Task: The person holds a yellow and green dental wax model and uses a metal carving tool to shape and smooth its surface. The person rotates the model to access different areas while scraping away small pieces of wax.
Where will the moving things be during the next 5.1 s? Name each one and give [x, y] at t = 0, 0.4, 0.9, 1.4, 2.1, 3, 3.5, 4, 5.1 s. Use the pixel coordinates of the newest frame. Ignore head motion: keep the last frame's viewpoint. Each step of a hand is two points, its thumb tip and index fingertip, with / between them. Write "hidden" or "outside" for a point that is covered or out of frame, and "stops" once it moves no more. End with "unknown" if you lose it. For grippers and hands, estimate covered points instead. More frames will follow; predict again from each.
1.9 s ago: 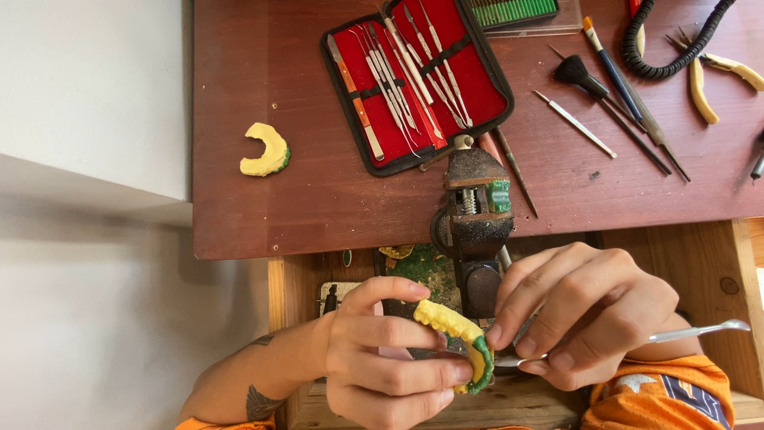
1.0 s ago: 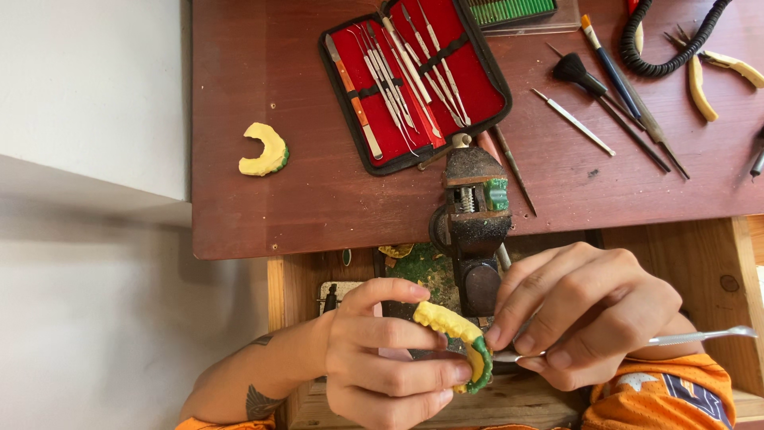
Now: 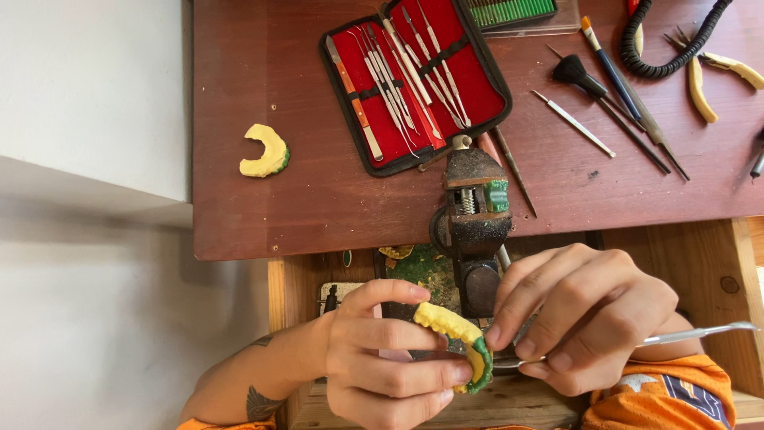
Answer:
yellow dental model with green wax: [468, 338] [469, 338] [471, 335] [468, 332] [457, 312] [457, 296] [455, 289] [474, 300] [453, 298]
double-ended metal carving tool: [633, 344] [633, 344] [632, 339] [633, 346] [629, 368] [621, 321] [570, 300] [582, 282] [586, 270]
left hand: [441, 386]/[441, 398] [442, 382]/[443, 397] [443, 385]/[448, 392] [446, 380]/[449, 390] [434, 371]/[449, 373] [446, 349]/[451, 353] [458, 344]/[460, 340] [411, 331]/[391, 331] [440, 290]/[441, 244]
right hand: [521, 369]/[560, 366] [520, 371]/[557, 368] [518, 362]/[556, 355] [513, 362]/[557, 361] [503, 360]/[537, 369] [513, 316]/[551, 303] [464, 296]/[518, 284] [475, 278]/[548, 269] [551, 275]/[509, 265]

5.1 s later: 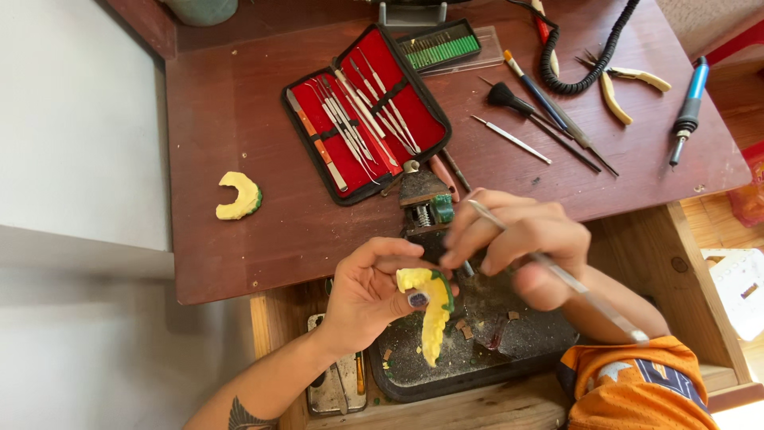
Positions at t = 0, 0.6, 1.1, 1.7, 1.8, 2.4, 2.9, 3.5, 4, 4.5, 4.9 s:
yellow dental model with green wax: [436, 306] [435, 304] [441, 319] [445, 325] [446, 328] [453, 329] [457, 331] stops
double-ended metal carving tool: [557, 271] [585, 291] [586, 304] [588, 302] [587, 301] [584, 294] [584, 296] [588, 298] stops
left hand: [422, 299]/[421, 253] [425, 304]/[429, 264] [424, 313]/[435, 272] [434, 315]/[443, 282] [434, 321]/[442, 283] [437, 328]/[445, 284] [436, 330]/[443, 288] [442, 330]/[447, 290] stops
right hand: [526, 278]/[487, 271] [494, 309]/[498, 296] [498, 321]/[504, 315] [501, 320]/[506, 317] [505, 324]/[506, 321] [501, 319]/[502, 321] [503, 322]/[503, 323] [508, 323]/[507, 327] [503, 323]/[507, 327] [500, 322]/[504, 324] [509, 322]/[508, 326]

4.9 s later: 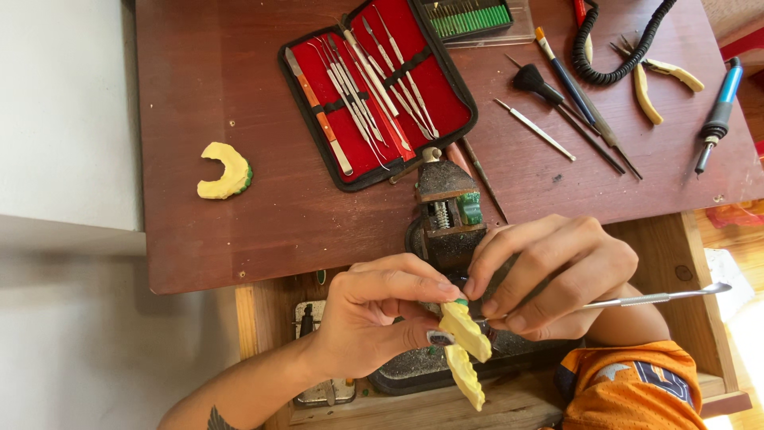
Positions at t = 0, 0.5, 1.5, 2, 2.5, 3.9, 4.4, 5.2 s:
yellow dental model with green wax: [463, 340] [456, 335] [450, 328] [452, 339] [458, 343] [457, 343] [462, 350] [465, 351]
left hand: [442, 340]/[448, 294] [440, 331]/[449, 284] [433, 326]/[443, 285] [440, 334]/[449, 289] [435, 340]/[445, 293] [435, 341]/[444, 294] [439, 351]/[440, 306] [441, 352]/[442, 306]
right hand: [515, 329]/[512, 332] [517, 329]/[510, 326] [499, 328]/[522, 320] [510, 335]/[518, 330] [520, 334]/[519, 330] [503, 334]/[513, 330] [516, 342]/[522, 338] [503, 337]/[515, 337]

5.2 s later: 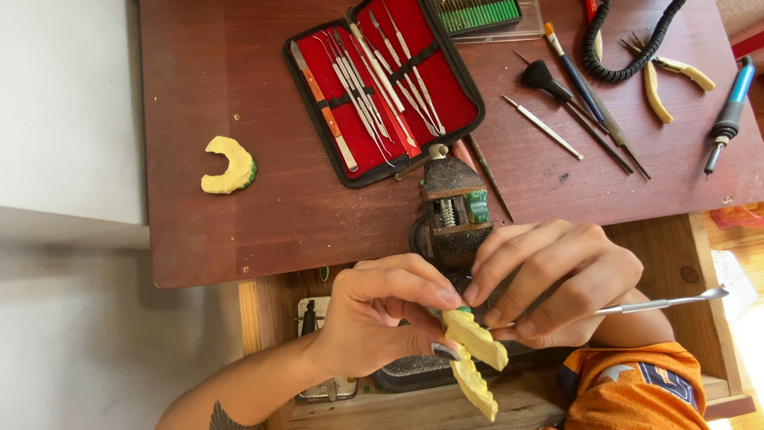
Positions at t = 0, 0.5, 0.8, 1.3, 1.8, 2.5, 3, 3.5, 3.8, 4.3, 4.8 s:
yellow dental model with green wax: [472, 350] [471, 352] [467, 348] [462, 345] [450, 332] [449, 353] [449, 351] [442, 336] [438, 330] [440, 327] [445, 330]
double-ended metal carving tool: [604, 312] [607, 315] [604, 313] [603, 314] [601, 341] [600, 366] [599, 362] [601, 347] [598, 333] [599, 344] [597, 341]
left hand: [447, 351]/[448, 304] [446, 352]/[448, 307] [445, 347]/[446, 302] [442, 341]/[448, 293] [439, 330]/[442, 278] [434, 344]/[435, 328] [435, 344]/[433, 326] [425, 342]/[429, 300] [426, 330]/[427, 293] [437, 325]/[434, 284] [430, 326]/[443, 283]
right hand: [511, 337]/[523, 337] [518, 343]/[522, 341] [520, 338]/[524, 331] [501, 334]/[529, 326] [497, 338]/[521, 337] [505, 357]/[505, 354] [506, 355]/[507, 350] [498, 343]/[526, 344] [498, 340]/[534, 339] [485, 348]/[525, 350] [488, 342]/[524, 340]

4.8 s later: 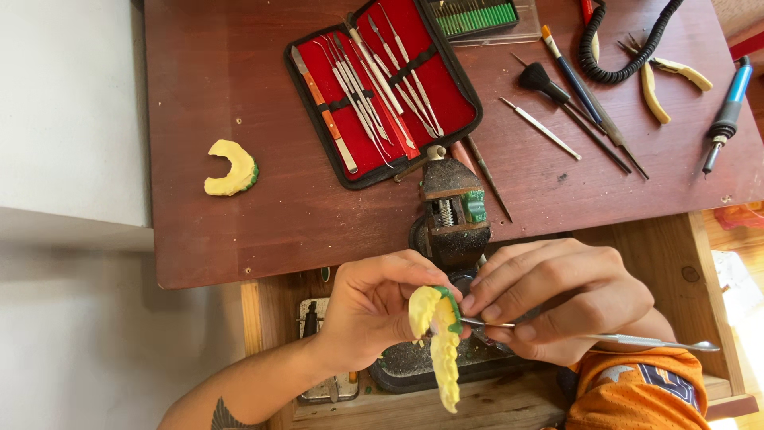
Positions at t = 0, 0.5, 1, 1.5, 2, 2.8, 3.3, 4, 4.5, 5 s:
yellow dental model with green wax: [442, 327] [447, 334] [456, 343] [463, 349] [466, 353] [461, 353] [461, 350] [454, 338] stops
double-ended metal carving tool: [590, 337] [592, 332] [598, 350] [596, 371] [604, 378] [608, 388] [607, 385] [616, 396] stops
left hand: [427, 324]/[440, 282] [428, 332]/[455, 289] [439, 345]/[453, 300] [447, 345]/[449, 308] [454, 345]/[453, 318] [444, 340]/[448, 331] [443, 340]/[448, 331] [449, 362]/[450, 361] [454, 366]/[459, 367] [456, 369]/[458, 371]
right hand: [483, 339]/[519, 336] [494, 339]/[530, 330] [496, 341]/[531, 337] [495, 351]/[518, 356] [498, 350]/[522, 358] [501, 368]/[524, 370] [499, 368]/[518, 370] [505, 375]/[530, 380] [503, 370]/[526, 373] [502, 368]/[524, 375]

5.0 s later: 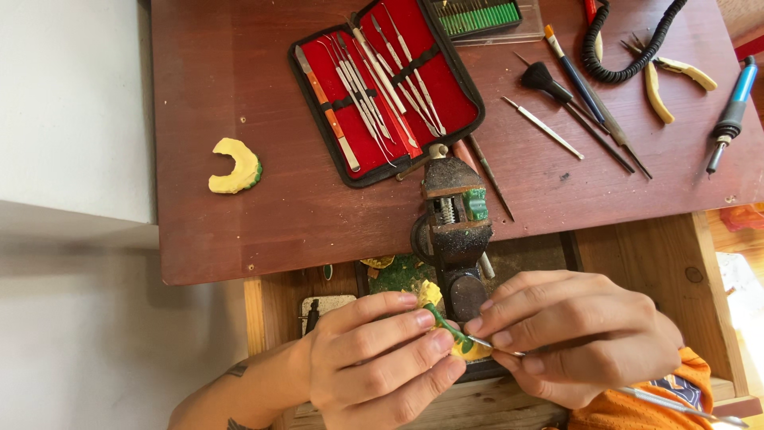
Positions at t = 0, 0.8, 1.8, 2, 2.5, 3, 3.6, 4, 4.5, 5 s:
double-ended metal carving tool: [614, 387] [611, 321] [603, 321] [598, 322] [597, 319] [596, 318] [596, 319] [594, 339] stops
left hand: [456, 364]/[457, 366] [446, 327]/[461, 287] [447, 326]/[461, 294] [440, 330]/[453, 292] [439, 326]/[456, 290] [441, 318]/[462, 285] [440, 316]/[468, 287] [438, 319]/[458, 286] [435, 320]/[455, 288] [438, 313]/[454, 282]
right hand: [502, 364]/[523, 370] [507, 314]/[541, 313] [497, 329]/[533, 323] [489, 322]/[525, 324] [492, 326]/[523, 325] [495, 331]/[530, 326] [498, 334]/[532, 331] [488, 351]/[522, 348] [489, 348]/[518, 351] [506, 353]/[531, 352]

